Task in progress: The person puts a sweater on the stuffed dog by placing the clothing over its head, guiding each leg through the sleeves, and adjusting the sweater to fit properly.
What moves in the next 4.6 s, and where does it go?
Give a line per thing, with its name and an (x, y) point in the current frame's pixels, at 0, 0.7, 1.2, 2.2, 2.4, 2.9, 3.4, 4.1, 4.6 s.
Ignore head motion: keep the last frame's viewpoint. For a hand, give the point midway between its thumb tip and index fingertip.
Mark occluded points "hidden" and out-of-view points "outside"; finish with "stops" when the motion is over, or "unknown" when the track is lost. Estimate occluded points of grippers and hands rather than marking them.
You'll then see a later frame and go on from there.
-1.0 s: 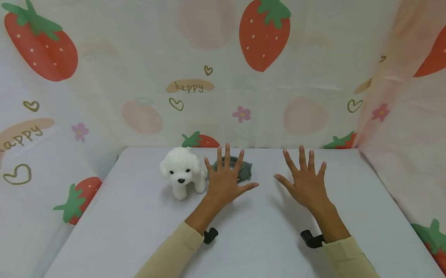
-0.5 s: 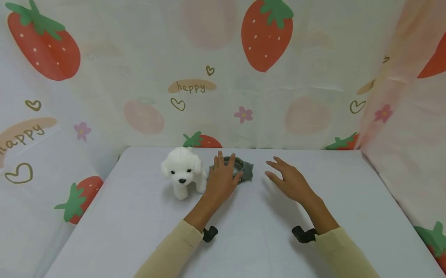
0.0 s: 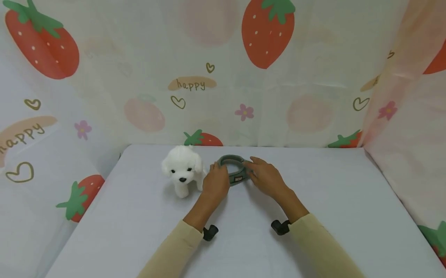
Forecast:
small green sweater: (234, 170) (237, 172) (239, 163) (191, 153) (186, 155) (183, 159) stops
left hand: (223, 169) (223, 170) (223, 162) (177, 152) (172, 154) (169, 157) (167, 153) (164, 159) (165, 158)
right hand: (241, 166) (246, 166) (250, 153) (206, 141) (200, 142) (195, 145) (195, 167) (190, 169) (189, 171)

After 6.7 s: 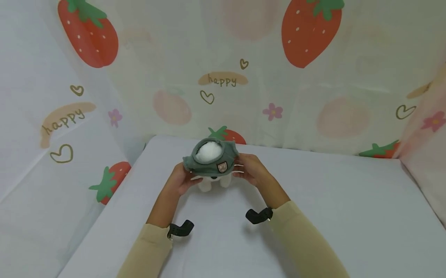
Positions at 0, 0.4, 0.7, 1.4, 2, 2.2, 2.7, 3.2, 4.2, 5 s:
small green sweater: (210, 164) (211, 163) (211, 163) (211, 165) (211, 168) (211, 168) (211, 169) (212, 171) (214, 178) (211, 176)
left hand: (196, 160) (196, 160) (195, 163) (198, 172) (192, 175) (180, 162) (199, 147) (199, 154) (199, 162) (215, 184)
right hand: (228, 154) (231, 161) (231, 165) (224, 177) (231, 173) (241, 161) (220, 144) (219, 149) (225, 157) (209, 152)

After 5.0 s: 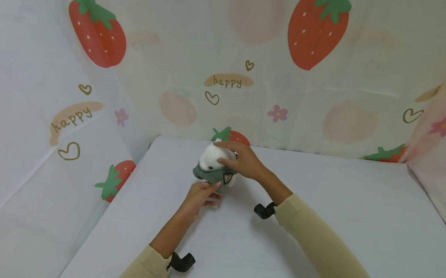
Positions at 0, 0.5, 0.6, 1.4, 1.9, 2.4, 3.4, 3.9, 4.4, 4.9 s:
white stuffed dog: (215, 164) (216, 167) (216, 167) (216, 166) (216, 167) (215, 166) (248, 168) (273, 183) (273, 190) (271, 190)
small green sweater: (215, 176) (217, 182) (217, 181) (216, 181) (216, 182) (216, 183) (247, 172) (271, 174) (272, 175) (266, 172)
left hand: (219, 184) (219, 192) (218, 192) (195, 161) (198, 159) (200, 159) (226, 167) (245, 177) (251, 186) (248, 180)
right hand: (214, 152) (215, 151) (215, 151) (234, 150) (231, 155) (227, 157) (257, 163) (281, 173) (283, 181) (268, 167)

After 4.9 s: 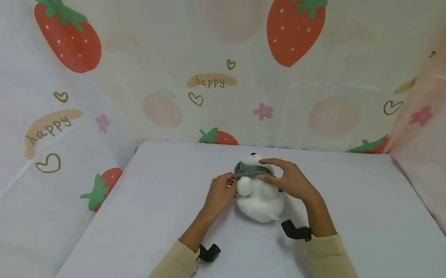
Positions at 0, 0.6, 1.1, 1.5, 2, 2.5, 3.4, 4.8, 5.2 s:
small green sweater: (253, 171) (250, 171) (251, 177) (253, 178) (252, 179) (251, 180) (251, 179) (245, 175) (250, 174)
left hand: (236, 179) (235, 179) (243, 187) (245, 191) (239, 170) (236, 173) (237, 177) (248, 170) (254, 168)
right hand: (255, 166) (245, 168) (250, 167) (250, 171) (243, 170) (244, 171) (243, 172) (254, 169) (253, 171)

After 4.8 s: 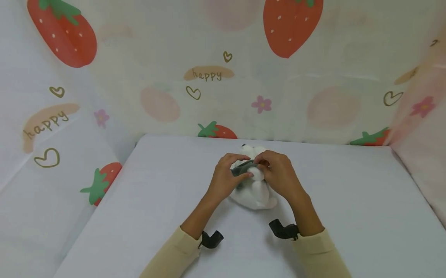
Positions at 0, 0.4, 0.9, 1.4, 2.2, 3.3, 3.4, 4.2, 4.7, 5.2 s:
small green sweater: (243, 169) (248, 167) (251, 166) (252, 170) (255, 169) (260, 171) (260, 171) (256, 171) (255, 173) (260, 172)
left hand: (246, 164) (252, 162) (249, 161) (244, 166) (246, 172) (251, 168) (251, 168) (245, 167) (240, 156) (241, 166)
right hand: (252, 163) (251, 164) (251, 156) (256, 155) (260, 164) (264, 164) (263, 166) (261, 169) (270, 172) (274, 158)

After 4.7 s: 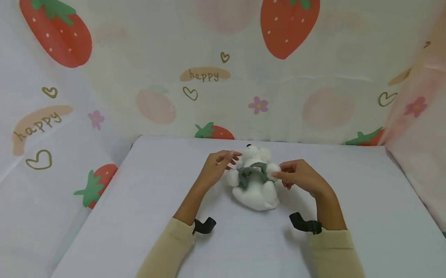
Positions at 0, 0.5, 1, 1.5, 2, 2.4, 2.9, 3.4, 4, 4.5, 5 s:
white stuffed dog: (254, 181) (259, 180) (263, 184) (265, 183) (263, 180) (264, 178) (266, 178) (265, 178) (267, 179) stops
small green sweater: (253, 174) (258, 173) (263, 178) (264, 174) (262, 168) (263, 167) (264, 166) (265, 167) (265, 167) (268, 173) (269, 174)
left hand: (237, 157) (239, 167) (244, 169) (247, 169) (238, 162) (245, 162) (249, 160) (254, 174) (254, 181) (243, 180) (242, 181)
right hand: (267, 173) (271, 159) (269, 169) (272, 162) (274, 168) (273, 167) (273, 167) (277, 155) (268, 173) (278, 181) (281, 180)

